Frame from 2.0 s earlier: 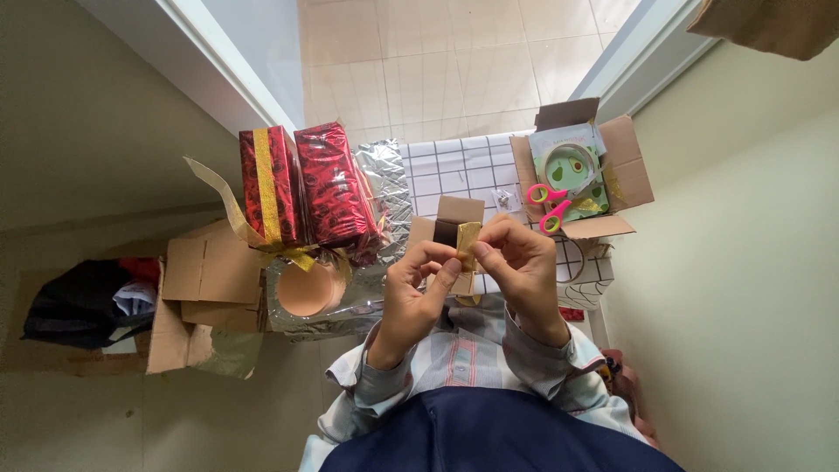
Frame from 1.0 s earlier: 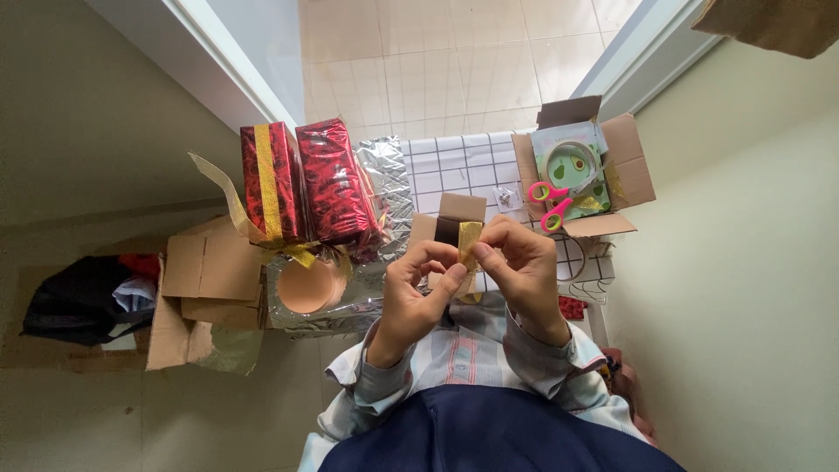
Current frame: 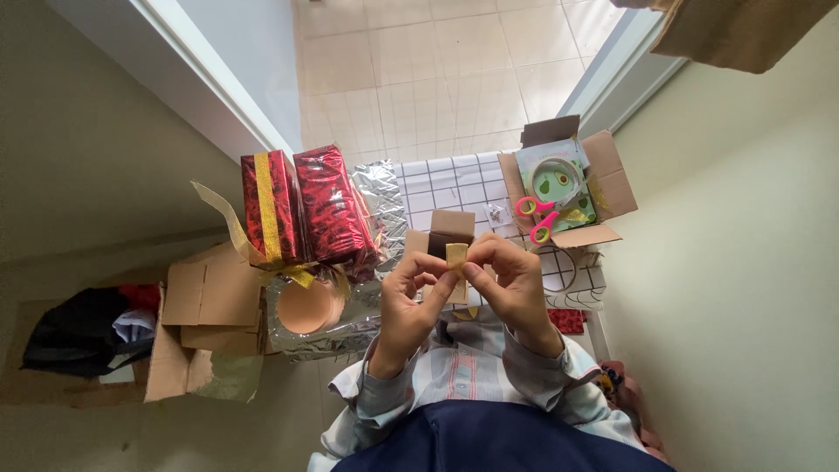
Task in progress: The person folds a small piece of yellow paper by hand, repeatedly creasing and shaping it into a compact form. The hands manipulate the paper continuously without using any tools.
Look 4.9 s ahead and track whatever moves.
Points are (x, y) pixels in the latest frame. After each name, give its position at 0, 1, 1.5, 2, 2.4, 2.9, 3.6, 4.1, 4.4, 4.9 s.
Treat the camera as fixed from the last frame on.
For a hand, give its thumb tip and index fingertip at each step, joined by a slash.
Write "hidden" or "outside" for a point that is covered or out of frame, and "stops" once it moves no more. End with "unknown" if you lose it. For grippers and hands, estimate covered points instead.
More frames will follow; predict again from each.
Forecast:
small yellow-gold paper strip: (456, 257) (489, 288) (452, 260) (452, 257) (450, 253) (448, 254) (451, 253) (445, 250) (463, 257) (449, 264)
left hand: (459, 272)/(454, 267) (494, 300)/(491, 307) (444, 266)/(463, 259) (461, 265)/(463, 249) (462, 259)/(464, 248) (454, 260)/(444, 254) (458, 256)/(446, 254) (461, 259)/(453, 257) (470, 273)/(457, 271) (457, 280)/(462, 273)
right hand: (462, 264)/(461, 268) (481, 269)/(480, 271) (466, 264)/(466, 264) (468, 259)/(465, 260) (467, 255)/(471, 250) (466, 259)/(464, 265) (462, 262)/(466, 259) (460, 264)/(461, 249) (463, 264)/(460, 264) (446, 284)/(448, 291)

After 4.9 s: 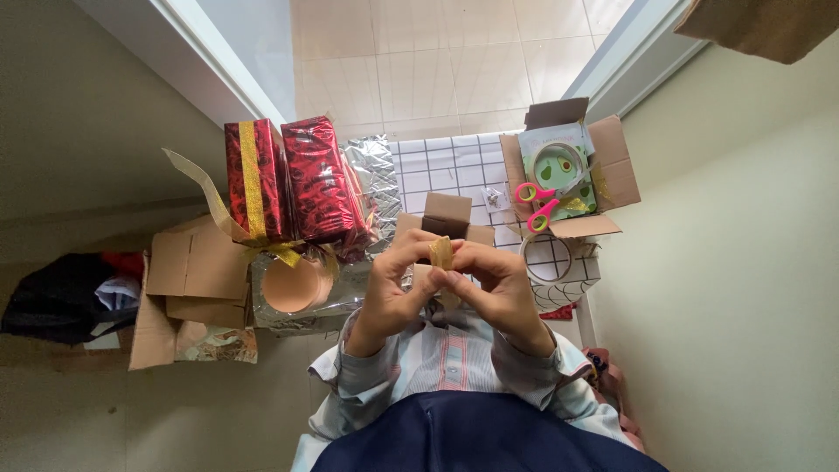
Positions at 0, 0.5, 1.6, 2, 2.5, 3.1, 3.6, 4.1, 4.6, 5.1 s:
small yellow-gold paper strip: (442, 253) (417, 247) (441, 242) (430, 249) (416, 250) (431, 251) (448, 257) (464, 265) (424, 249) (430, 238)
left hand: (449, 271)/(454, 263) (406, 237)/(425, 232) (454, 268)/(440, 252) (454, 270)/(439, 234) (450, 257)/(434, 247) (432, 262)/(442, 255) (452, 265)/(450, 262) (466, 286)/(467, 291) (425, 254)/(437, 247) (435, 247)/(437, 239)
right hand: (438, 274)/(439, 281) (438, 268)/(434, 267) (451, 257)/(450, 250) (444, 264)/(441, 258) (442, 271)/(432, 263) (441, 274)/(435, 263) (455, 270)/(449, 234) (473, 239)/(468, 235) (440, 265)/(436, 264) (434, 252)/(438, 238)

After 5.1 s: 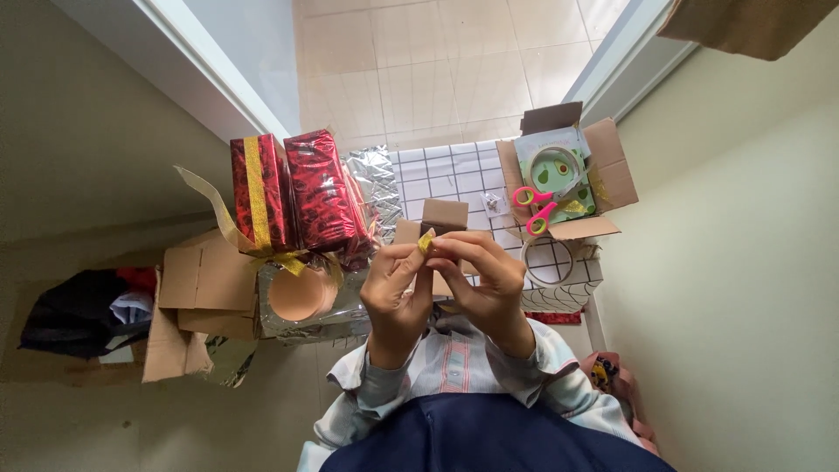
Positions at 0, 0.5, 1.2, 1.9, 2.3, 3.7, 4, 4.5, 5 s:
small yellow-gold paper strip: (426, 243) (426, 248) (431, 248) (439, 244) (441, 238) (426, 265) (439, 264) (450, 271) (423, 251)
left hand: (433, 251)/(433, 244) (430, 254)/(434, 258) (437, 254)/(441, 256) (446, 252)/(445, 248) (448, 254)/(437, 249) (440, 268)/(429, 256) (434, 261)/(425, 252) (458, 292)/(454, 295) (423, 260)/(426, 247)
right hand: (430, 256)/(433, 242) (422, 258)/(429, 247) (431, 262)/(436, 246) (444, 247)/(445, 244) (445, 246)/(450, 240) (438, 269)/(438, 274) (454, 268)/(462, 270) (450, 247)/(445, 239) (443, 269)/(421, 275)

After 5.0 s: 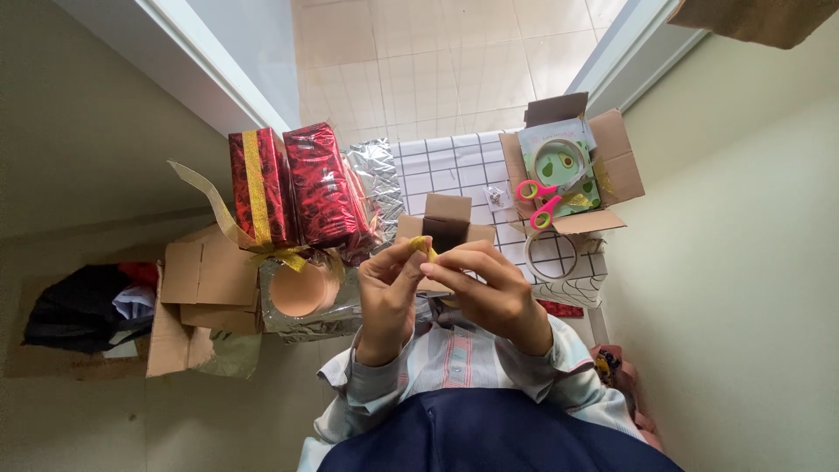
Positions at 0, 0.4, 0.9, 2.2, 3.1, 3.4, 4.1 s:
small yellow-gold paper strip: (425, 246) (434, 249) (442, 249) (432, 249) (436, 244) (441, 252) (437, 273)
left hand: (425, 255)/(428, 242) (431, 260)/(438, 253) (439, 262)/(445, 253) (427, 261)/(435, 251) (426, 258)/(436, 249) (424, 267)/(438, 261) (440, 287)/(443, 283)
right hand: (446, 266)/(423, 272) (441, 261)/(430, 272) (443, 254)/(452, 246) (439, 257)/(433, 270) (439, 250)/(429, 255) (439, 256)/(426, 263) (440, 273)/(440, 280)

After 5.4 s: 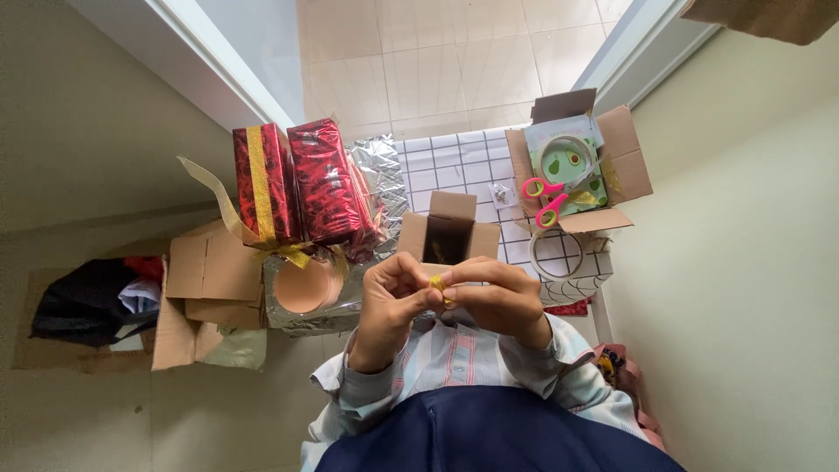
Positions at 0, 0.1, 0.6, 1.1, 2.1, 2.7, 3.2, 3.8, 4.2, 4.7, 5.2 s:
small yellow-gold paper strip: (438, 285) (436, 284) (435, 293) (440, 296) (453, 306) (459, 324) (458, 301) (449, 277) (455, 271) (453, 264) (444, 261)
left hand: (444, 294)/(430, 284) (446, 293)/(431, 261) (449, 301)/(439, 290) (443, 295)/(440, 294) (465, 309)/(449, 305) (477, 334)/(457, 321) (473, 310)/(457, 299) (467, 289)/(447, 277) (469, 287)/(456, 273) (458, 264)/(453, 260) (452, 260)/(445, 256)
right hand: (446, 295)/(443, 302) (445, 293)/(444, 298) (445, 290)/(443, 306) (455, 302)/(446, 319) (454, 304)/(465, 313) (466, 335)/(469, 333) (459, 303)/(464, 299) (453, 279)/(461, 279) (460, 267)/(463, 270) (457, 267)/(463, 267) (440, 263)/(449, 274)

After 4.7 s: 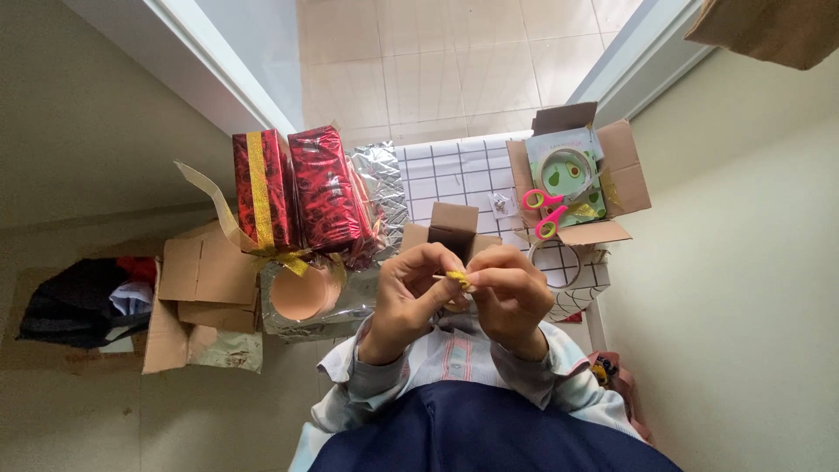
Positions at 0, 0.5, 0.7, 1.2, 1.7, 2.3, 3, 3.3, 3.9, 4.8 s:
small yellow-gold paper strip: (458, 278) (448, 275) (450, 269) (454, 265) (457, 259) (455, 252) (457, 260) (456, 262) (461, 275) (466, 272)
left hand: (462, 278)/(457, 274) (456, 274)/(449, 270) (457, 270)/(453, 264) (461, 274)/(456, 261) (460, 269)/(457, 258) (453, 256)/(453, 251) (452, 259)/(451, 258) (457, 264)/(457, 262) (461, 275)/(459, 271) (456, 269)/(460, 272)
right hand: (462, 282)/(468, 281) (445, 278)/(454, 288) (455, 270)/(454, 279) (453, 266)/(459, 274) (458, 262)/(460, 247) (459, 253)/(458, 245) (460, 264)/(456, 272) (466, 258)/(461, 269) (460, 273)/(468, 256) (464, 273)/(467, 273)

